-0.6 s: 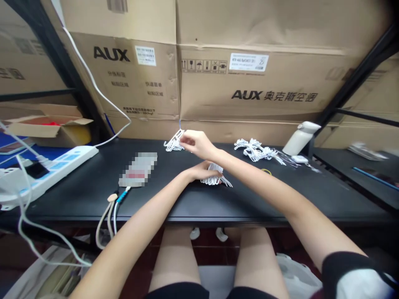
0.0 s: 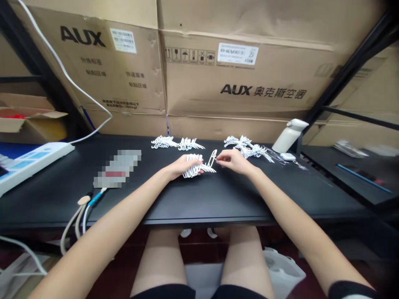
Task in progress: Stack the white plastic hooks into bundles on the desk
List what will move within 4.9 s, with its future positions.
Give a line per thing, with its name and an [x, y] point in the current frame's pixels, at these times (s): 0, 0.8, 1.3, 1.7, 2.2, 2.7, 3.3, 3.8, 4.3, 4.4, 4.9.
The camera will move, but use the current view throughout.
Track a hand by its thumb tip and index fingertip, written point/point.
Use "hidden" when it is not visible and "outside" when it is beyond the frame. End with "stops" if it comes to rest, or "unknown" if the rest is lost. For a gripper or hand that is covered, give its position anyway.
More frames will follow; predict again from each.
yellow rubber band: [254, 171] [254, 171] [254, 171] [254, 171] [254, 171] [254, 171] [254, 171] [252, 170] [251, 169] [253, 170] [261, 160]
right hand: [217, 162]/[218, 163] [215, 165]/[215, 167] [211, 166]/[209, 169] [209, 168]/[205, 168] [190, 184]/[191, 156] [188, 183]/[192, 159] [188, 182]/[193, 158] [230, 166]/[230, 164] [253, 172]/[253, 174] [253, 171]/[254, 173] [257, 164]/[261, 162]

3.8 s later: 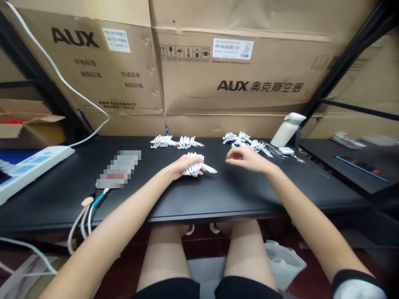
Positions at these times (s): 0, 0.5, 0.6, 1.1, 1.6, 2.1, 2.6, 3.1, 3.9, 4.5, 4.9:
bundle of white plastic hooks: [195, 164] [195, 164] [195, 164] [195, 164] [193, 161] [193, 159] [190, 155] [185, 153] [182, 151] [186, 152] [185, 153]
yellow rubber band: [251, 165] [250, 164] [251, 165] [259, 155] [238, 165] [225, 166] [198, 157] [193, 158] [190, 158] [196, 158] [199, 151]
left hand: [205, 161]/[204, 162] [206, 162]/[205, 163] [206, 161]/[205, 163] [206, 162]/[205, 162] [204, 157]/[202, 157] [202, 155]/[204, 152] [200, 150]/[199, 144] [192, 144]/[190, 142] [186, 142]/[183, 144] [193, 145]/[195, 143] [192, 146]/[193, 145]
right hand: [229, 162]/[228, 160] [251, 167]/[251, 169] [252, 166]/[253, 168] [255, 159]/[259, 157] [243, 163]/[245, 160] [218, 170]/[219, 159] [196, 162]/[202, 159] [197, 159]/[198, 165] [194, 171]/[191, 173] [203, 157]/[200, 160] [209, 152]/[204, 155]

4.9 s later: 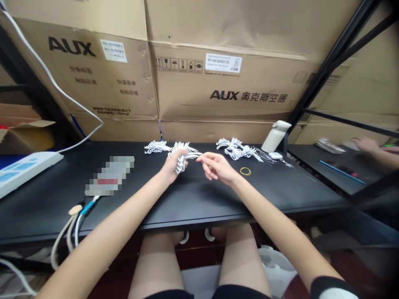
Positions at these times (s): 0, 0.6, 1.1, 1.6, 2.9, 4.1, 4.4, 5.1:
bundle of white plastic hooks: [181, 159] [181, 159] [183, 160] [184, 161] [190, 164] [192, 164] [192, 164] [193, 167]
yellow rubber band: [194, 158] [213, 154] [206, 164] [204, 162] [202, 160] [205, 157] [211, 154] [208, 155]
left hand: [188, 152]/[188, 152] [189, 152]/[186, 153] [190, 152]/[187, 153] [192, 153]/[190, 153] [201, 158]/[198, 152] [203, 162]/[201, 154] [202, 160]/[199, 154] [204, 165]/[204, 158]
right hand: [204, 158]/[199, 161] [213, 153]/[213, 157] [203, 163]/[205, 165] [206, 156]/[206, 160] [200, 161]/[198, 158] [206, 153]/[202, 153] [205, 155]/[210, 145] [203, 161]/[203, 158]

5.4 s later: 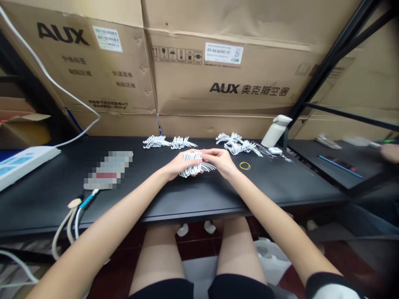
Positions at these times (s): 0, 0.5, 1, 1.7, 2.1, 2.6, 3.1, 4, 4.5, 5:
bundle of white plastic hooks: [193, 163] [190, 161] [186, 158] [187, 158] [185, 157] stops
yellow rubber band: [205, 150] [203, 151] [213, 147] [195, 158] [192, 160] [190, 158] [189, 157] [189, 157] [191, 157] [193, 156]
left hand: [204, 161]/[204, 153] [202, 160]/[200, 152] [198, 156]/[197, 148] [198, 156]/[197, 148] [195, 153]/[193, 145] [187, 147]/[185, 142] [189, 148]/[188, 143] [187, 147]/[187, 144] [190, 148]/[186, 144] [189, 147]/[190, 146]
right hand: [201, 156]/[202, 155] [207, 150]/[204, 148] [210, 147]/[209, 138] [193, 168]/[195, 153] [190, 162]/[194, 165] [192, 162]/[195, 161] [191, 162]/[191, 160] [192, 162]/[190, 163] [194, 160]/[193, 162] [196, 155]/[197, 159]

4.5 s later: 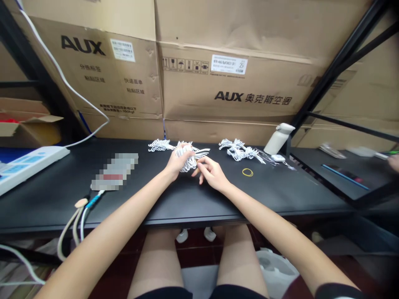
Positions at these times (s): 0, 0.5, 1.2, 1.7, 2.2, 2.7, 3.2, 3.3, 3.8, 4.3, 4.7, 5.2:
bundle of white plastic hooks: [188, 159] [188, 160] [187, 160] [188, 160] [188, 163] [194, 167] [195, 166] [194, 164] [191, 163] [197, 167] stops
yellow rubber band: [196, 162] [198, 161] [196, 161] [196, 162] [203, 165] [205, 167] [210, 167] [208, 166] [207, 163] [209, 160] [207, 164] [204, 167]
left hand: [195, 153]/[191, 148] [194, 152]/[194, 151] [192, 151]/[191, 152] [195, 153]/[191, 155] [198, 157]/[195, 158] [200, 163]/[203, 165] [200, 163]/[202, 165] [199, 160]/[202, 163] [197, 158]/[199, 160] [204, 168]/[208, 165] [205, 173]/[207, 166] [204, 174]/[206, 167]
right hand: [198, 164]/[197, 166] [200, 160]/[201, 163] [200, 160]/[202, 162] [198, 166]/[198, 167] [211, 156]/[204, 158] [206, 160]/[202, 164] [212, 155]/[207, 153] [211, 156]/[206, 154] [212, 157]/[203, 155] [218, 151]/[211, 149] [208, 159]/[207, 152] [206, 162]/[209, 148]

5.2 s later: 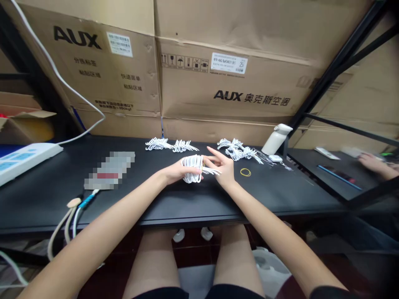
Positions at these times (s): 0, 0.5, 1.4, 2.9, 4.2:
bundle of white plastic hooks: [193, 169] [197, 172] [199, 171] [207, 167] [196, 163]
right hand: [205, 161]/[208, 148] [215, 147]/[216, 151] [190, 175]/[191, 171] [216, 150]/[215, 147] [203, 164]/[204, 164]

